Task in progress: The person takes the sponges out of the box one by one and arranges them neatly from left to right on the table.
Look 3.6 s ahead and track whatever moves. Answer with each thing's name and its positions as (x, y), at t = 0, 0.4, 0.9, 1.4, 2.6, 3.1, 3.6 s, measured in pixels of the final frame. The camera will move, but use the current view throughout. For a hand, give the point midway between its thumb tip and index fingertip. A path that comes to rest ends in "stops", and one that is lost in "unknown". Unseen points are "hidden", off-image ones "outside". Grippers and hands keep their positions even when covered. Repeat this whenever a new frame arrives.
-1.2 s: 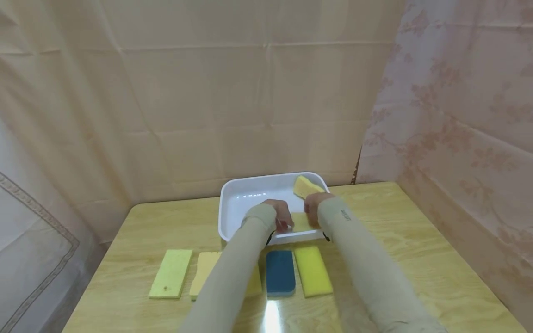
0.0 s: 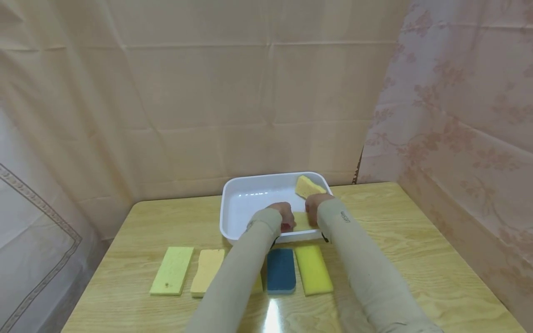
thin flat pale yellow sponge: (301, 221) (302, 221) (301, 222) (301, 222) (295, 205) (298, 202) hidden
left hand: (292, 227) (292, 227) (292, 228) (291, 227) (285, 193) (286, 191) unknown
right hand: (312, 219) (312, 219) (311, 216) (308, 215) (300, 198) (302, 195) unknown

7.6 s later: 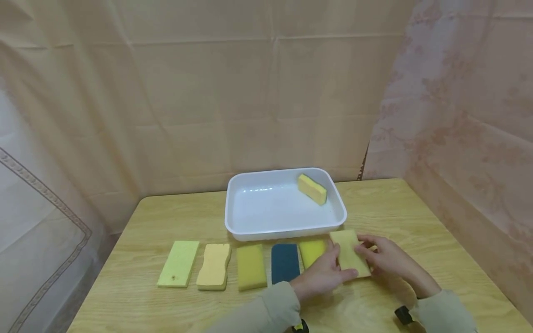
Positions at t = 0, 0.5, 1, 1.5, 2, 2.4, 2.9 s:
left hand: (351, 255) (352, 257) (352, 257) (351, 258) (352, 250) (344, 233) unknown
right hand: (355, 243) (354, 244) (354, 246) (356, 249) (360, 235) (355, 222) unknown

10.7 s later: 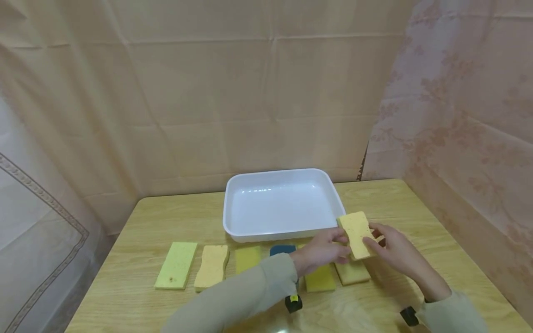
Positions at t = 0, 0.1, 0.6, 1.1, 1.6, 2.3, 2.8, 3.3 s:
thick yellow sponge with green backing: (358, 235) (360, 235) (368, 238) (371, 241) (378, 241) (374, 248) (375, 249) hidden
left hand: (353, 242) (355, 242) (360, 244) (366, 251) (373, 248) (372, 256) (374, 258) unknown
right hand: (365, 231) (366, 232) (376, 236) (380, 238) (386, 238) (380, 243) (381, 241) unknown

